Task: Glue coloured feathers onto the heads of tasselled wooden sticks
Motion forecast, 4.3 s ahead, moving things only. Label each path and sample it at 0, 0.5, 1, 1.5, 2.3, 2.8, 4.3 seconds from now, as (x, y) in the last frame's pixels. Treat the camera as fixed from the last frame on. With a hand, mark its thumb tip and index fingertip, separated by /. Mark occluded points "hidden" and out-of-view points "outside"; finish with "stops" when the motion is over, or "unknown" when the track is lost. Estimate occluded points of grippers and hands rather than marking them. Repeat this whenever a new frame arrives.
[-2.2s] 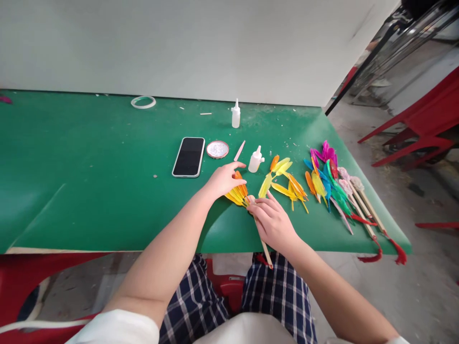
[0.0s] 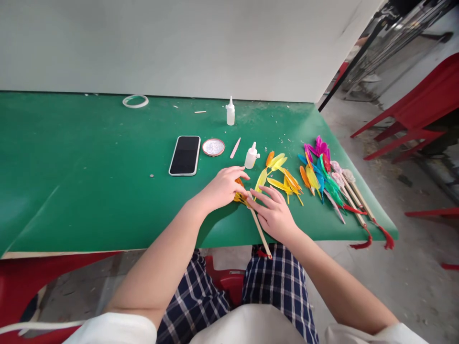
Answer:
left hand: (236, 187)/(249, 196) (238, 190)/(248, 198) (236, 169)/(234, 154) (237, 174)/(237, 159) (234, 175)/(233, 161) (229, 176)/(227, 161) (227, 188)/(227, 169)

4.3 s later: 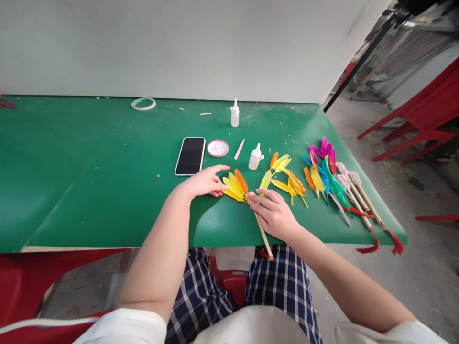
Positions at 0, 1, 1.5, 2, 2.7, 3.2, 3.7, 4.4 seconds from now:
left hand: (231, 188)/(231, 170) (233, 185)/(233, 168) (233, 177)/(230, 167) (233, 190)/(233, 170) (233, 187)/(234, 170) (233, 176)/(234, 162) (238, 179)/(237, 165) (233, 180)/(232, 166)

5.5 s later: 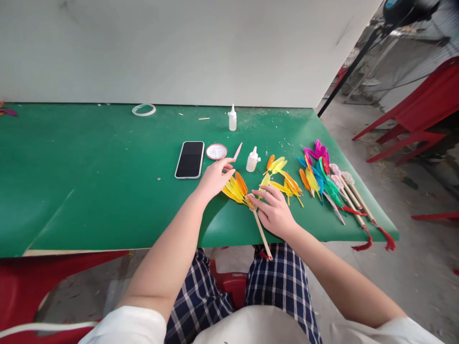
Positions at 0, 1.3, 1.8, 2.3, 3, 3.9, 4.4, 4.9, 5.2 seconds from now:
wooden stick with yellow and orange feathers and red tassel: (249, 203) (250, 203) (248, 202) (248, 202) (248, 204) (232, 164) (222, 156) (218, 155) (219, 155)
left hand: (233, 170)/(237, 162) (238, 174)/(242, 160) (237, 175)/(242, 161) (239, 174)/(240, 160) (223, 163)/(221, 151) (240, 165)/(244, 161) (230, 157)/(235, 154) (226, 157)/(228, 162) (226, 157)/(227, 166)
right hand: (260, 206)/(248, 198) (258, 207)/(246, 200) (258, 207)/(246, 200) (258, 207)/(244, 199) (254, 217)/(262, 226) unknown

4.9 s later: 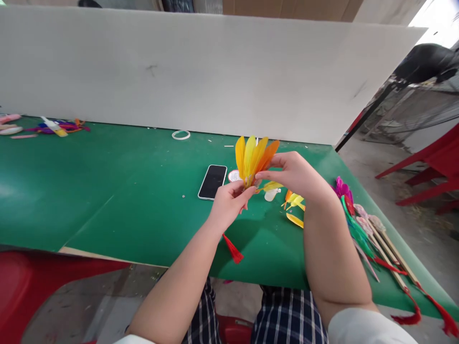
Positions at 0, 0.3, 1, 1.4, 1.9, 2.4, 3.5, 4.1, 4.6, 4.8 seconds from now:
wooden stick with yellow and orange feathers and red tassel: (248, 185) (248, 185) (247, 185) (247, 185) (247, 187) (245, 186) (232, 179) (242, 186) stops
left hand: (255, 187)/(255, 192) (255, 187)/(253, 195) (255, 185)/(254, 191) (255, 186)/(255, 190) (256, 188)/(258, 186) (253, 187)/(256, 184) (236, 175)/(236, 170) (239, 177)/(238, 172) (243, 179)/(243, 178) (243, 179)/(244, 178)
right hand: (259, 175)/(254, 176) (258, 174)/(256, 175) (256, 174)/(255, 176) (258, 167)/(255, 169) (262, 166)/(256, 166) (294, 136)/(291, 141) (254, 181)/(252, 192) (239, 192)/(240, 196) (242, 188)/(240, 192) (244, 187)/(241, 192)

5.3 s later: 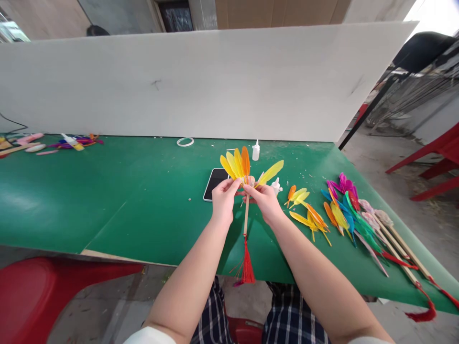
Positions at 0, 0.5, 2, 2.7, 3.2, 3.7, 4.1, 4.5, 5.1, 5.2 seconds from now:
wooden stick with yellow and orange feathers and red tassel: (247, 185) (247, 185) (245, 188) (239, 192) stops
left hand: (241, 179)/(241, 179) (240, 180)/(241, 180) (242, 178)/(243, 176) (224, 165)/(216, 152) (225, 169)/(217, 154) (220, 164)/(215, 153) (220, 170)/(215, 156) (218, 164)/(218, 156) (231, 175)/(224, 157) (231, 176)/(224, 158)
right hand: (245, 185)/(243, 186) (244, 186)/(243, 186) (240, 191)/(239, 190) (237, 194)/(237, 197) (239, 190)/(238, 196) stops

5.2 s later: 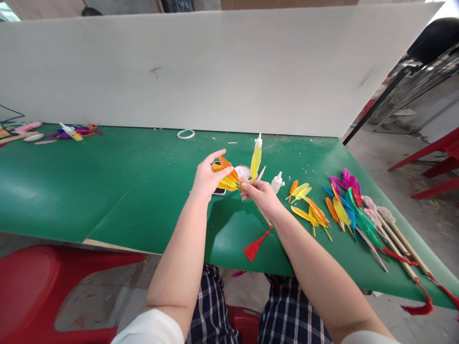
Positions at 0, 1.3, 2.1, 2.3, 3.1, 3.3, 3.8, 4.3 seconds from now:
left hand: (233, 168)/(226, 150) (227, 161)/(220, 147) (220, 157)/(219, 148) (230, 166)/(221, 150) (234, 168)/(226, 152) stops
right hand: (241, 183)/(240, 186) (244, 182)/(241, 183) (246, 179)/(245, 181) (249, 177)/(248, 179) (244, 180)/(244, 182) stops

